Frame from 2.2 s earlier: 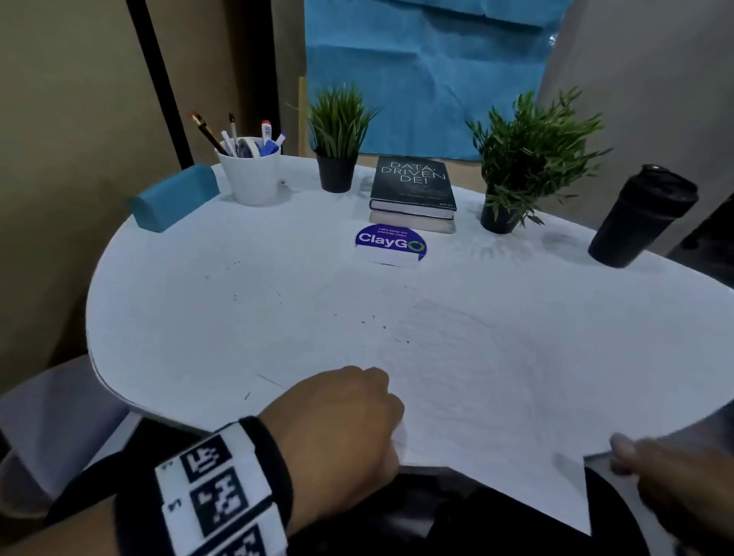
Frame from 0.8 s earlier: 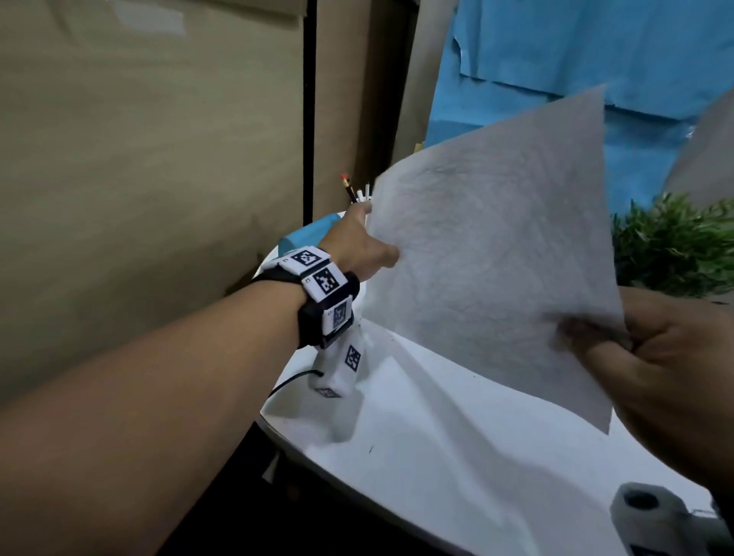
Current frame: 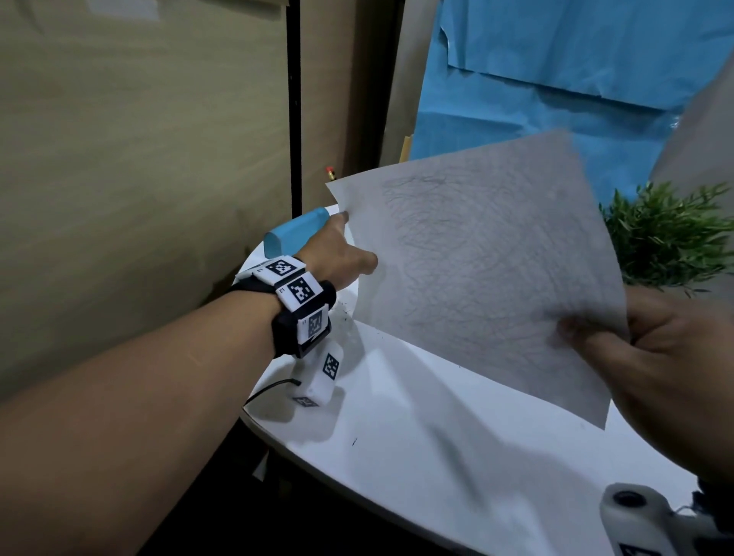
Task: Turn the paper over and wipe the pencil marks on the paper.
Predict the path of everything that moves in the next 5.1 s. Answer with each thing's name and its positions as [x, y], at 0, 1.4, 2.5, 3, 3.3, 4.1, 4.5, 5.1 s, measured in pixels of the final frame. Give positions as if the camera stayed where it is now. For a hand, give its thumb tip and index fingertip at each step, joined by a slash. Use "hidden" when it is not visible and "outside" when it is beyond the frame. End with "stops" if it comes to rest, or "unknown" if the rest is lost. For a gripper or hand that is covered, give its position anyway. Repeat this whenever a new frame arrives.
white paper sheet with pencil scribbles: [476, 269] [607, 501] [465, 442] [485, 452] stops
small white eraser: hidden hidden [700, 441] [614, 495] [591, 513] [586, 490] [576, 475] [571, 456]
left hand: [370, 259]/[347, 209] [434, 469]/[447, 456] outside outside outside/[562, 547] outside outside outside
right hand: [567, 321]/[557, 304] outside [697, 417]/[670, 413] [624, 496]/[620, 491] [595, 515]/[606, 515] [593, 487]/[587, 488] [581, 472]/[575, 471] [580, 452]/[581, 456]

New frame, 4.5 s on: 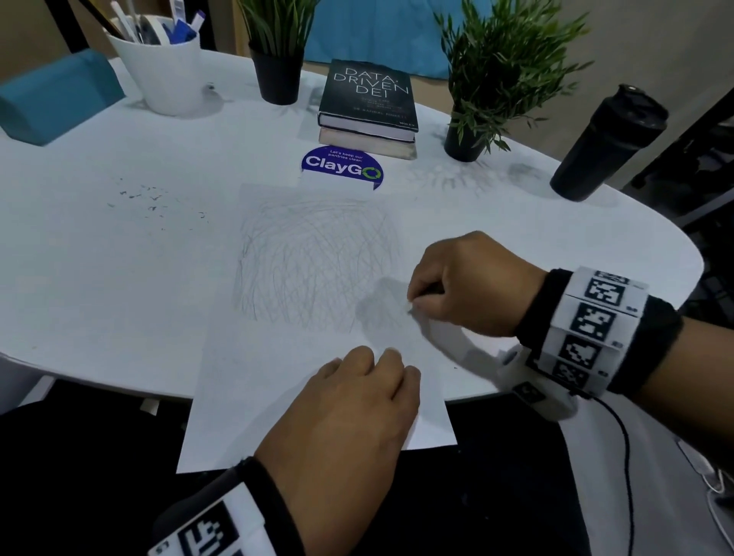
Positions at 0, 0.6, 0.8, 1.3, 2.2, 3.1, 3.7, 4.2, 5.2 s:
small white eraser: [411, 307] [410, 292] [402, 320] [407, 295] [387, 312] [403, 314] [378, 329] [388, 294] [410, 285]
left hand: [366, 421]/[392, 402] [371, 429]/[391, 410] [364, 424]/[389, 407] [362, 426]/[390, 406] [370, 426]/[394, 404] [362, 430]/[388, 410] [375, 430]/[394, 401] [372, 436]/[397, 396] [365, 437]/[390, 405]
right hand: [415, 303]/[411, 304] [418, 286]/[418, 290] [411, 310]/[407, 313] [412, 291]/[410, 294] [388, 310]/[391, 311] [409, 309]/[409, 307] [381, 321]/[380, 320] [389, 291]/[392, 295] [411, 283]/[417, 284]

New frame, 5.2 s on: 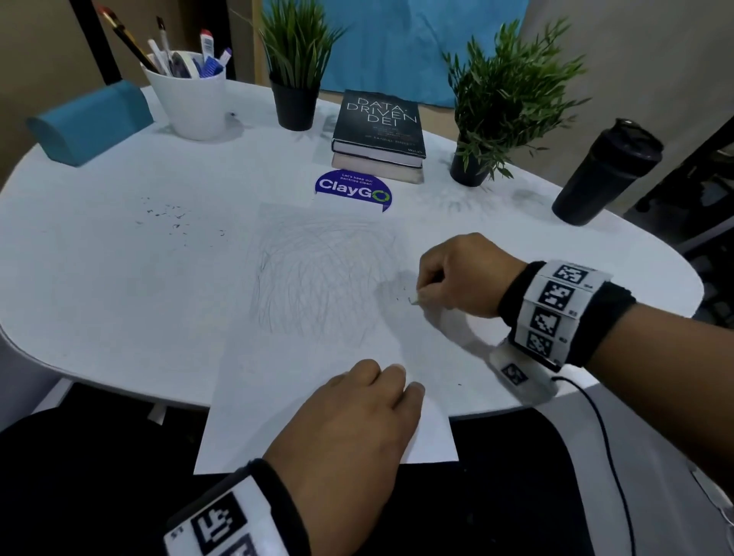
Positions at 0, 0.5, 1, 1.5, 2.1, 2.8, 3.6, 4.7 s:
white paper sheet with pencil scribbles: [328, 323] [349, 317] stops
small white eraser: [416, 300] [405, 316] [406, 299] [371, 347] [373, 322] [362, 323] [346, 330] [340, 297]
left hand: [372, 446]/[396, 418] [349, 459]/[374, 396] [307, 432]/[345, 414] [315, 418]/[345, 417] [303, 442]/[347, 417] [309, 439]/[351, 413] [302, 435]/[345, 404] [320, 442]/[348, 403]
right hand: [417, 299]/[423, 300] [408, 316]/[416, 316] [412, 296]/[412, 297] [373, 346]/[379, 344] [374, 319]/[378, 320] [363, 315]/[368, 317] [351, 323]/[357, 322] [341, 298]/[355, 295]

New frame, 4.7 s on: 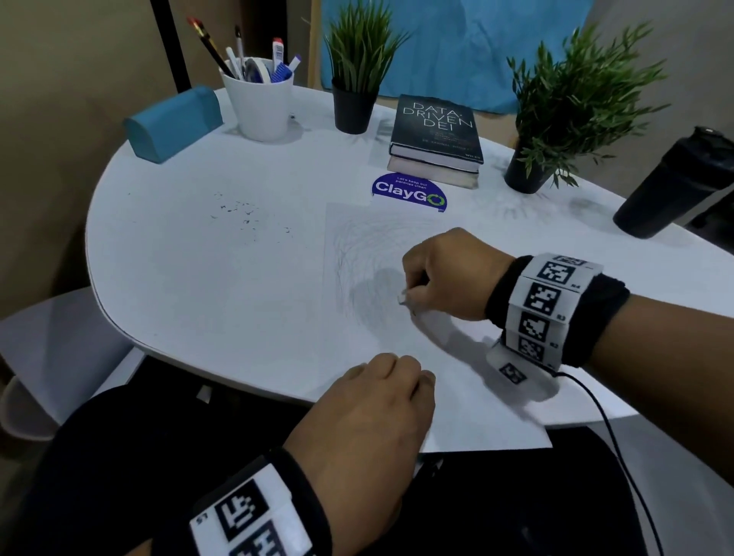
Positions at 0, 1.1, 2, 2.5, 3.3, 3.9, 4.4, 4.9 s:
small white eraser: [404, 298] [386, 303] [385, 298] [356, 326] [370, 292] [354, 292] [340, 315] [381, 289]
left hand: [395, 437]/[410, 403] [346, 418]/[376, 397] [352, 417]/[386, 388] [343, 415]/[374, 393] [350, 428]/[380, 392] [364, 436]/[386, 393] [360, 440]/[376, 403] [351, 429]/[381, 396]
right hand: [404, 299]/[418, 297] [384, 304]/[399, 302] [386, 295]/[402, 294] [361, 320]/[370, 320] [371, 290]/[378, 291] [349, 292]/[357, 289] [339, 312]/[343, 306] [375, 288]/[384, 285]

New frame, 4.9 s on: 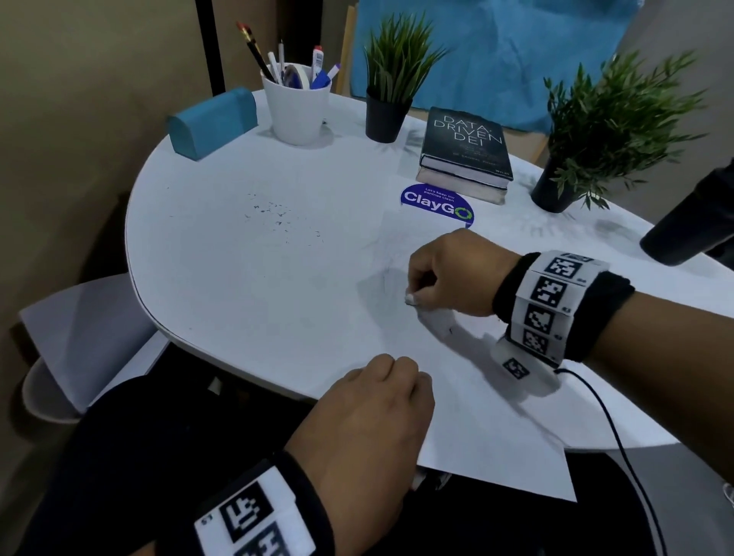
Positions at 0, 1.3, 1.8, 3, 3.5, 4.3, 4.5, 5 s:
white paper sheet with pencil scribbles: [437, 337] [464, 349] stops
small white eraser: [411, 299] [496, 332] [477, 348] [489, 325] [493, 351] [516, 324] [523, 337] [537, 321]
left hand: [384, 439]/[408, 407] [390, 506]/[425, 405] [388, 503]/[422, 410] [378, 505]/[422, 410] [396, 464]/[426, 404] [409, 456]/[430, 403] [403, 452]/[430, 400] [396, 450]/[439, 394]
right hand: [405, 297]/[414, 295] [506, 329]/[500, 328] [487, 347]/[489, 347] [494, 325]/[501, 325] [504, 348]/[509, 347] [523, 324]/[528, 326] [528, 338]/[534, 336] [550, 315]/[555, 316]

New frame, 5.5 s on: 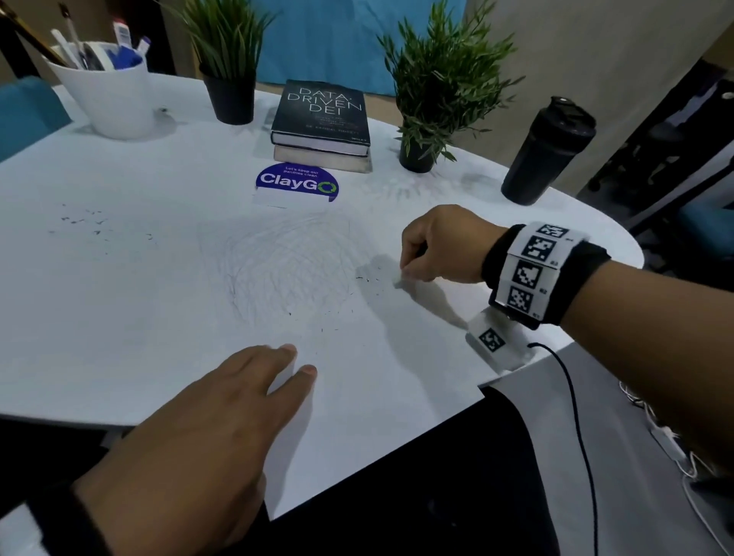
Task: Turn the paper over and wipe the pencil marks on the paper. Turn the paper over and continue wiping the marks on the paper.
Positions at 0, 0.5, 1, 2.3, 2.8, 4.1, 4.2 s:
white paper sheet with pencil scribbles: [317, 330] [317, 330] [317, 330] [218, 251] [37, 74] outside [9, 114]
small white eraser: [401, 276] [400, 291] [491, 268] hidden hidden hidden hidden
left hand: [222, 468]/[296, 385] [224, 464]/[293, 392] [148, 430]/[178, 385] [121, 274]/[93, 278] outside outside outside
right hand: [405, 277]/[408, 275] [408, 285]/[410, 283] [512, 268]/[488, 258] [266, 323]/[279, 339] [122, 198]/[149, 214] [89, 117]/[116, 105] [186, 146]/[217, 129]

